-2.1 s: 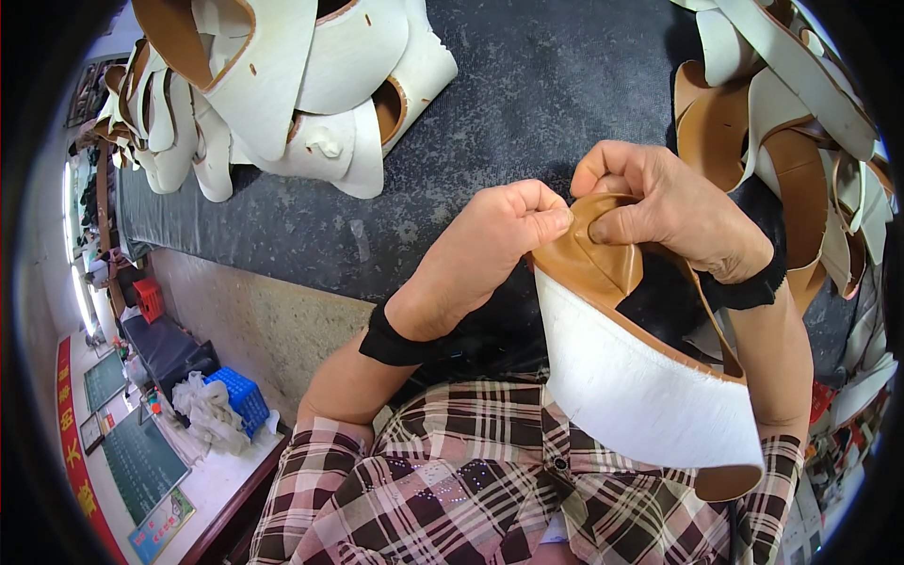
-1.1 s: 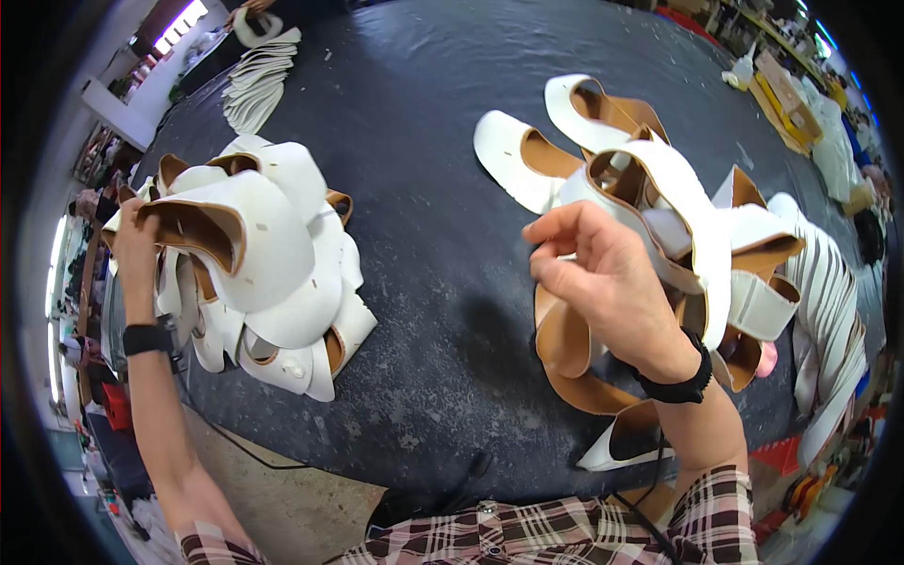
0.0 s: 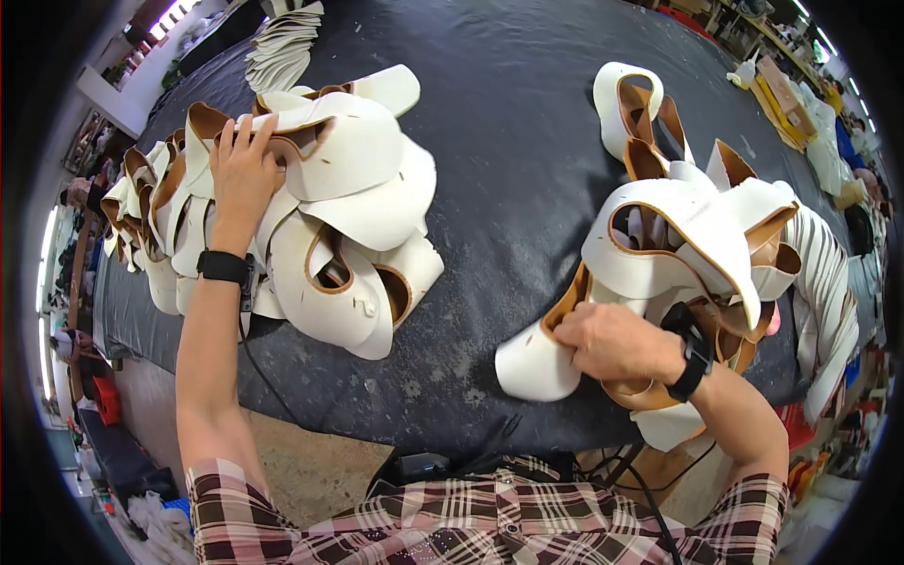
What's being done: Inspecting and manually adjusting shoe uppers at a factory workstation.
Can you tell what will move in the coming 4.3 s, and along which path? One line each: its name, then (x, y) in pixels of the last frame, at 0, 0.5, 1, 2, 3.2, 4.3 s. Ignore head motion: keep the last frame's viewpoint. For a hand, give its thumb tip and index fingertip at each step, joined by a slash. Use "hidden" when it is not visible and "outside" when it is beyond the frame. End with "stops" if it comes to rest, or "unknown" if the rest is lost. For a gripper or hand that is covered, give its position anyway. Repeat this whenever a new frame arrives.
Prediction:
white shoe upper with tan lining: (332, 148) (375, 188) stops
white shoe upper with tan lining: (544, 350) (544, 373) (521, 371) (519, 421) (521, 408) (532, 406)
white shoe upper with tan lining: (675, 229) (675, 229) (697, 214) (624, 225) stops
left hand: (259, 153)/(268, 110) (506, 279)/(507, 242) (470, 345)/(471, 299) (475, 323)/(478, 315) (486, 324)/(486, 317) (501, 335)/(499, 322)
right hand: (582, 348)/(572, 346) (571, 354)/(555, 328) (625, 248)/(629, 226) (494, 321)/(489, 315) (504, 323)/(499, 320) (520, 332)/(516, 325)

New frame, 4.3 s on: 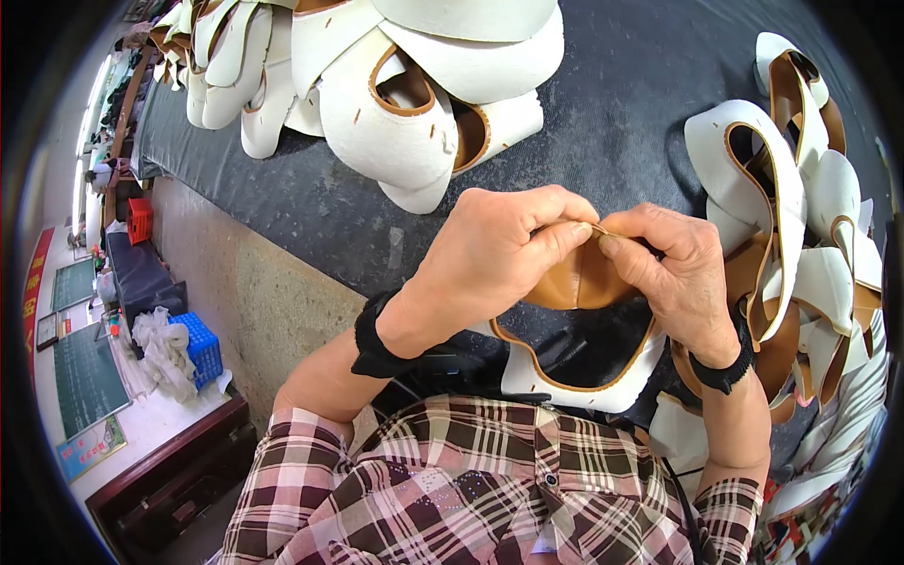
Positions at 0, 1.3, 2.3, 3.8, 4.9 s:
white shoe upper with tan lining: (579, 346) (568, 344) (318, 25) (343, 41) (343, 41)
white shoe upper with tan lining: (749, 186) (749, 186) (686, 182) (525, 309) (563, 364)
left hand: (581, 238)/(583, 220) (551, 232)/(546, 231) unknown
right hand: (606, 245)/(603, 233) (582, 234)/(581, 231) (699, 238)/(702, 232) (654, 191)/(645, 169) (639, 259)/(633, 249)

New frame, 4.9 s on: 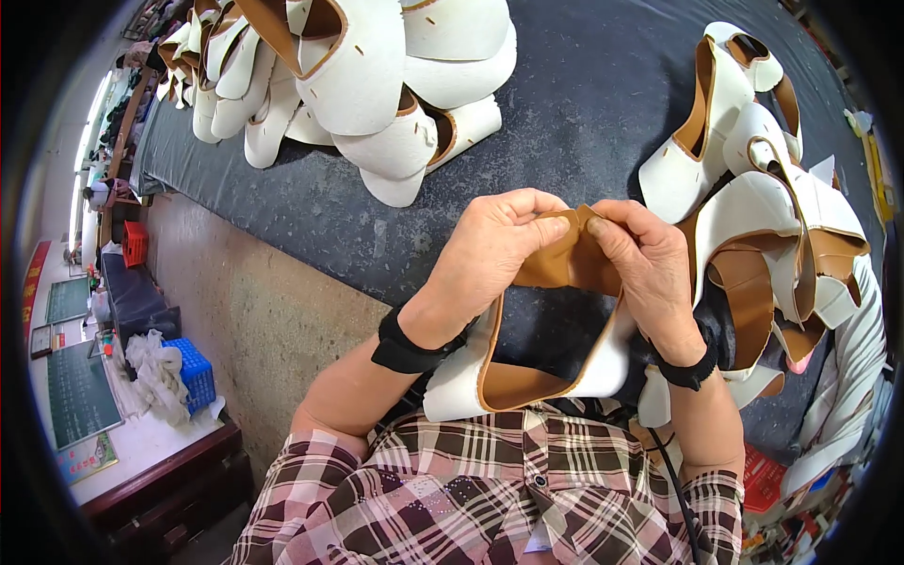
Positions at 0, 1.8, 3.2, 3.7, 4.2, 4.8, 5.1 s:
white shoe upper with tan lining: (534, 332) (541, 335) (533, 330) (445, 191) (322, 55) (326, 37) (326, 37)
white shoe upper with tan lining: (698, 134) (698, 134) (698, 134) (698, 134) (641, 156) (592, 283) (581, 274)
white shoe upper with tan lining: (749, 54) (749, 54) (749, 54) (749, 54) (749, 54) (749, 54) (678, 89)
left hand: (562, 225)/(572, 220) (558, 228)/(560, 219) (555, 227)/(555, 228) (338, 47)/(347, 30) unknown
right hand: (593, 226)/(588, 219) (583, 220)/(596, 221) (569, 234)/(577, 213) (615, 177)/(642, 150) (609, 190)/(636, 187) (572, 350)/(571, 330) (689, 183)/(664, 141)

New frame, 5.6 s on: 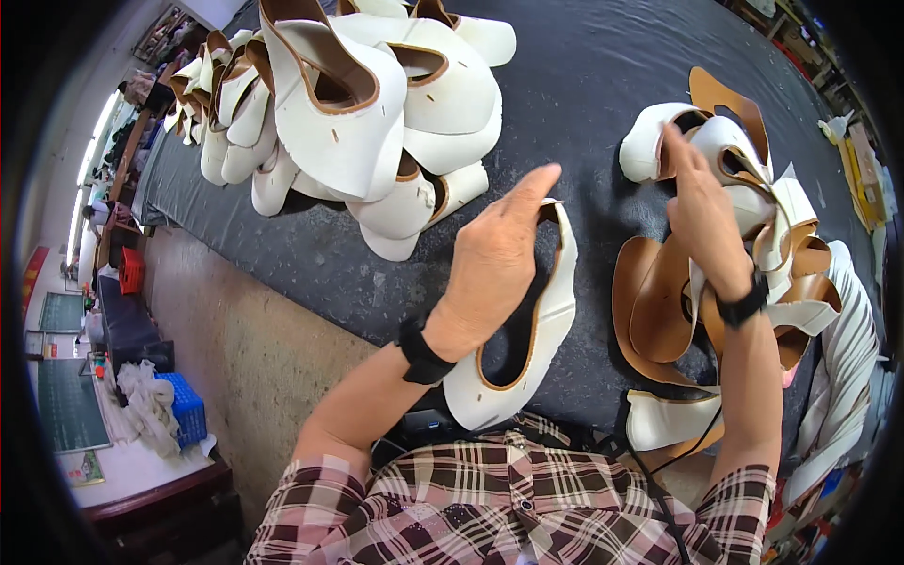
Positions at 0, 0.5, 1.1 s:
white shoe upper with tan lining: (525, 328) (516, 342) (525, 362)
left hand: (530, 209)/(545, 170) (542, 235)/(550, 234) (542, 266)/(551, 262)
right hand: (675, 189)/(668, 131) (561, 252)/(568, 236) (572, 273)/(579, 263)

